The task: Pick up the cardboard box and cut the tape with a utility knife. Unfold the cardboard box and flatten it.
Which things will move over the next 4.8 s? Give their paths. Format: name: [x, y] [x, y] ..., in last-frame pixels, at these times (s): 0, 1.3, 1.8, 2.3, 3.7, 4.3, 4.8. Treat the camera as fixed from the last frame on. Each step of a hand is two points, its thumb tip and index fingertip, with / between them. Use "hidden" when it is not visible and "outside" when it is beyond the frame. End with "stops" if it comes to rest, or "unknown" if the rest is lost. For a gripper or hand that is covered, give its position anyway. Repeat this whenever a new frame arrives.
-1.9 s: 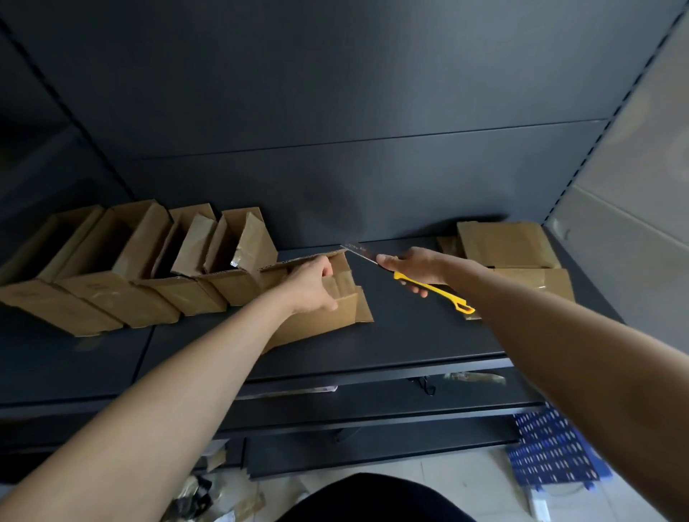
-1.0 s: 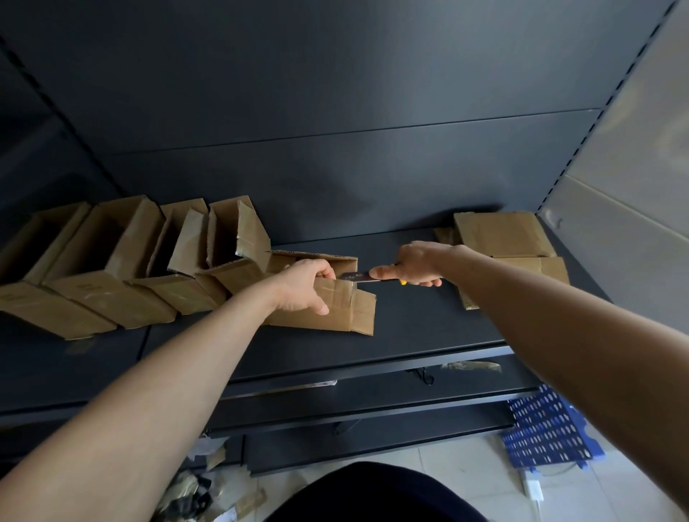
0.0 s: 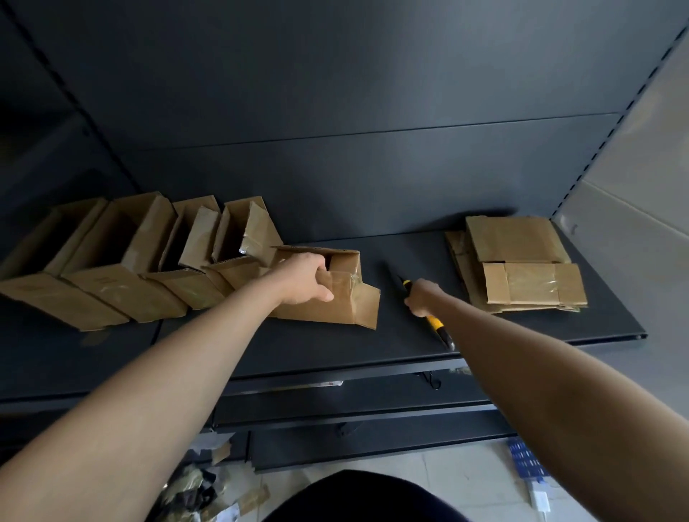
yellow and black utility knife: [428, 317] [407, 297] [407, 297] [407, 297] [407, 297] [407, 297] [403, 301]
small brown cardboard box: [325, 288] [330, 225] [342, 237] [349, 214] [522, 242] [500, 255] [500, 255]
left hand: [334, 293]/[328, 277] [322, 256]/[335, 247] [319, 238]/[286, 205] [297, 234]/[300, 219] [482, 230]/[455, 231] [419, 237]/[426, 225] [269, 256]/[247, 244]
right hand: [411, 301]/[418, 300] [369, 222]/[363, 212] [394, 221]/[369, 197] [385, 185]/[397, 207] [567, 261]/[581, 260] [502, 222]/[503, 212] [387, 292]/[400, 269]

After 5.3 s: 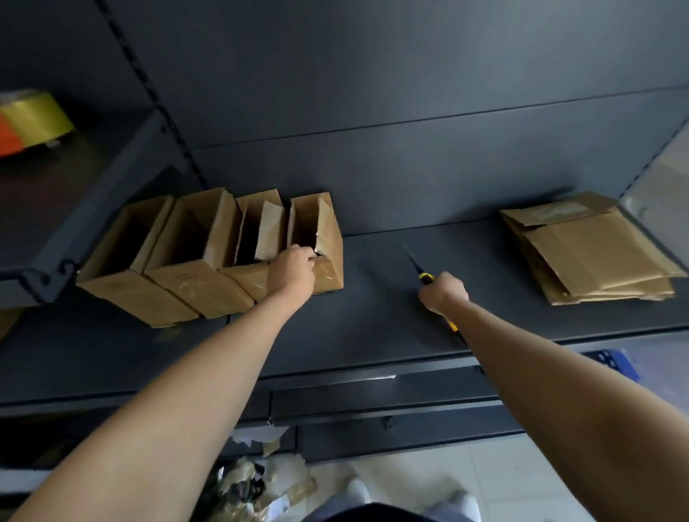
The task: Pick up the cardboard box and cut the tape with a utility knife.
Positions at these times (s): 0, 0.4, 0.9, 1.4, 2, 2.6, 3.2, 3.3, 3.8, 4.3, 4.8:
yellow and black utility knife: [439, 302] [443, 292] [468, 313] [449, 321] [467, 256] [436, 215] [480, 218] [477, 221] [491, 234] [549, 235] [422, 320]
small brown cardboard box: [315, 243] [372, 239] [391, 279] [385, 306] [378, 304] [374, 303] [379, 305] [379, 304] [377, 304] [370, 297] [369, 293]
left hand: [307, 256]/[310, 253] [319, 237]/[327, 235] [341, 297]/[339, 278] [377, 337]/[359, 268] [348, 320]/[348, 263] [347, 322]/[346, 267] [346, 321]/[354, 268] [346, 321]/[353, 268] [342, 325]/[352, 269] [322, 310]/[349, 261] [355, 262]/[333, 258]
right hand: [428, 290]/[439, 289] [425, 248]/[425, 261] [430, 274]/[436, 285] [412, 273]/[430, 283] [372, 266]/[380, 263] [368, 262]/[370, 266] [419, 260]/[419, 264] [417, 259]/[415, 266] [429, 267]/[423, 268] [476, 266]/[468, 267] [390, 269]/[392, 289]

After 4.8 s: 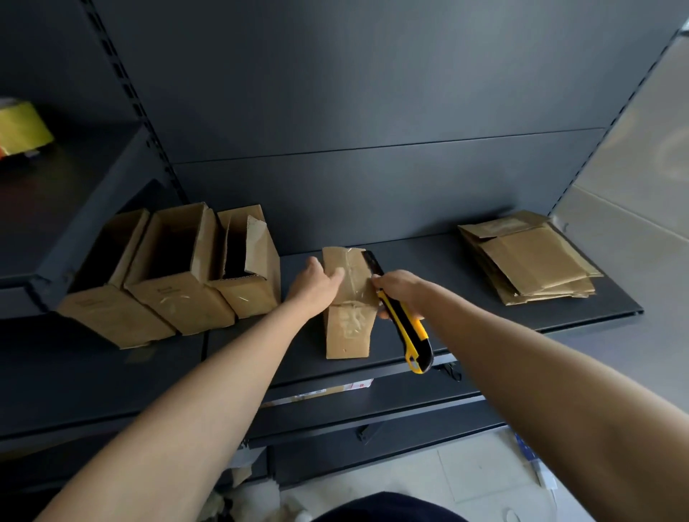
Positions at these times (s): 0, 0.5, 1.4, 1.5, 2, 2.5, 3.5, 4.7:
yellow and black utility knife: [404, 321] [391, 281] [438, 261] [437, 260] [460, 264] [502, 256] [447, 290] [408, 309]
small brown cardboard box: [349, 301] [351, 296] [360, 311] [358, 310] [353, 304] [344, 299] [352, 298] [354, 293]
left hand: [341, 270]/[318, 268] [331, 317]/[344, 262] [339, 331]/[335, 274] [339, 329]/[335, 273] [339, 325]/[335, 274] [319, 319]/[319, 267] [351, 316]/[340, 264] [352, 278]/[324, 259]
right hand: [373, 276]/[375, 294] [395, 282]/[391, 288] [390, 282]/[381, 284] [387, 283]/[379, 284] [409, 279]/[402, 282] [450, 267]/[446, 270] [401, 271]/[418, 289] [378, 244]/[382, 255]

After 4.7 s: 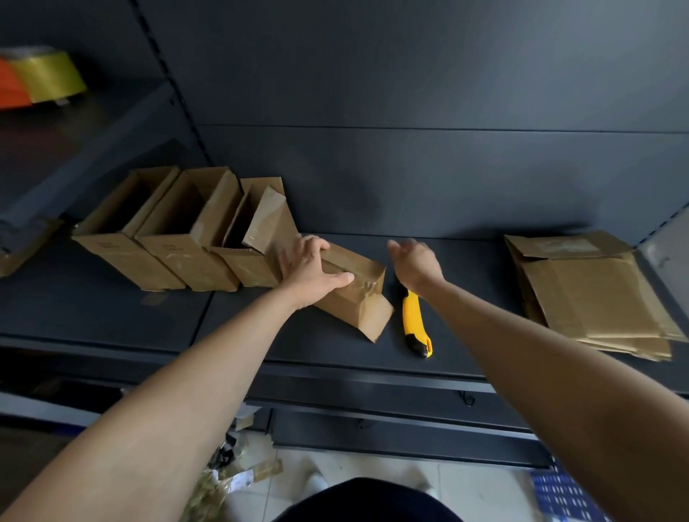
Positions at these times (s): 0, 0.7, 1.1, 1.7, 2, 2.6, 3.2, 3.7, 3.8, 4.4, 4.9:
yellow and black utility knife: [412, 317] [412, 317] [412, 317] [412, 317] [413, 316] [412, 277] [425, 266] [425, 282] [424, 283] [455, 276] [433, 268]
small brown cardboard box: [350, 288] [346, 295] [345, 298] [342, 293] [343, 291] [350, 296] [348, 290] [354, 294] [353, 292] [343, 280] [337, 273]
left hand: [349, 273]/[328, 246] [339, 275]/[316, 258] [337, 267]/[315, 257] [331, 270]/[302, 254] [318, 263]/[322, 255] [370, 276]/[342, 241] [348, 295]/[352, 264] [342, 306]/[350, 277] [341, 306]/[348, 276] [338, 278]/[340, 269] [341, 274]/[342, 264]
right hand: [391, 241]/[397, 254] [355, 282]/[364, 283] [355, 270]/[365, 285] [367, 262]/[380, 275] [402, 318]/[421, 299] [394, 243]/[394, 258] [405, 253]/[436, 268] [405, 270]/[433, 283] [406, 273]/[435, 289] [436, 252]/[445, 269] [404, 270]/[417, 264]

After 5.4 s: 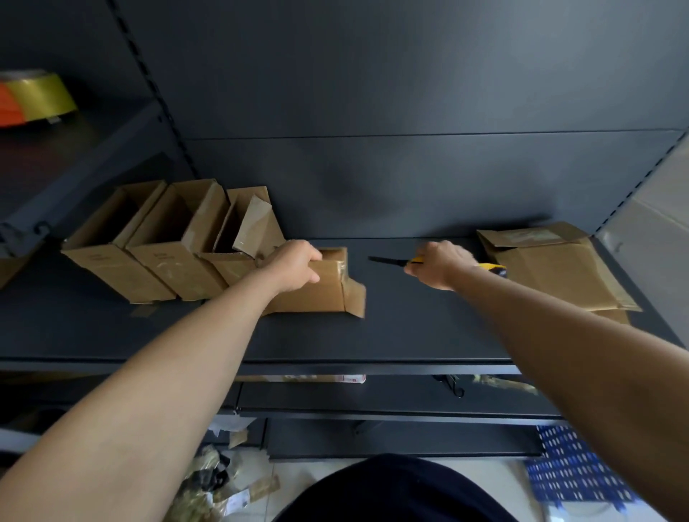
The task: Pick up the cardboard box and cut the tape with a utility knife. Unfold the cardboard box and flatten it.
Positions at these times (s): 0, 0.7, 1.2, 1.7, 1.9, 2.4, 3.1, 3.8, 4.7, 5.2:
yellow and black utility knife: [441, 266] [422, 309] [422, 309] [422, 309] [422, 309] [422, 309] [422, 309] [422, 309] [422, 309] [391, 305]
small brown cardboard box: [318, 284] [337, 278] [323, 269] [316, 259] [322, 250] [324, 202] [367, 222] [517, 241] [554, 266] [554, 266]
left hand: [318, 275]/[320, 262] [325, 276]/[329, 273] [292, 260]/[297, 239] [297, 257]/[269, 231] [277, 237]/[268, 226] [265, 220]/[266, 206] [301, 233]/[303, 204] [480, 238]/[461, 225] [338, 230]/[340, 217] [248, 249]/[237, 239]
right hand: [406, 265]/[420, 263] [356, 218]/[375, 249] [313, 259]/[348, 248] [349, 259]/[344, 256] [365, 252]/[351, 242] [363, 184]/[382, 208] [392, 216]/[397, 214] [587, 256]/[594, 246] [416, 254]/[412, 252] [397, 311]/[405, 292]

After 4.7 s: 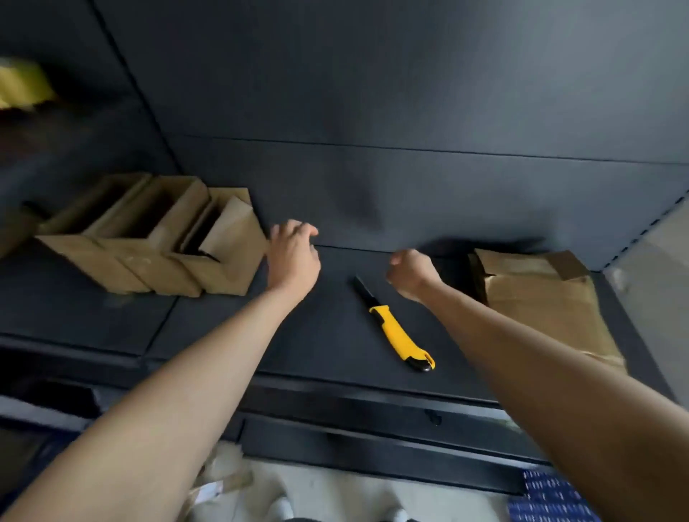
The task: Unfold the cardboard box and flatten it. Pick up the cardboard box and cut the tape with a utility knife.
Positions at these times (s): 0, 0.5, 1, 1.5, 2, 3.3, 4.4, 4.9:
yellow and black utility knife: [396, 334] [365, 323] [362, 320] [376, 331] [353, 326] [371, 241] [322, 327] [314, 276]
brown cardboard box with pale taped flap: [224, 243] [232, 240] [306, 278] [321, 299] [302, 305] [304, 289] [290, 296] [282, 295]
left hand: [307, 243]/[312, 228] [219, 252]/[209, 240] [249, 269]/[254, 265] [284, 249]/[295, 282] [292, 321]/[283, 259] [265, 305]/[280, 246] [242, 263]/[255, 236] [263, 306]/[264, 253]
right hand: [391, 274]/[390, 272] [367, 331]/[381, 312] [353, 251]/[352, 284] [345, 267]/[362, 284] [328, 266]/[339, 288] [301, 259]/[312, 260] [301, 268]/[302, 292] [302, 273]/[311, 287]

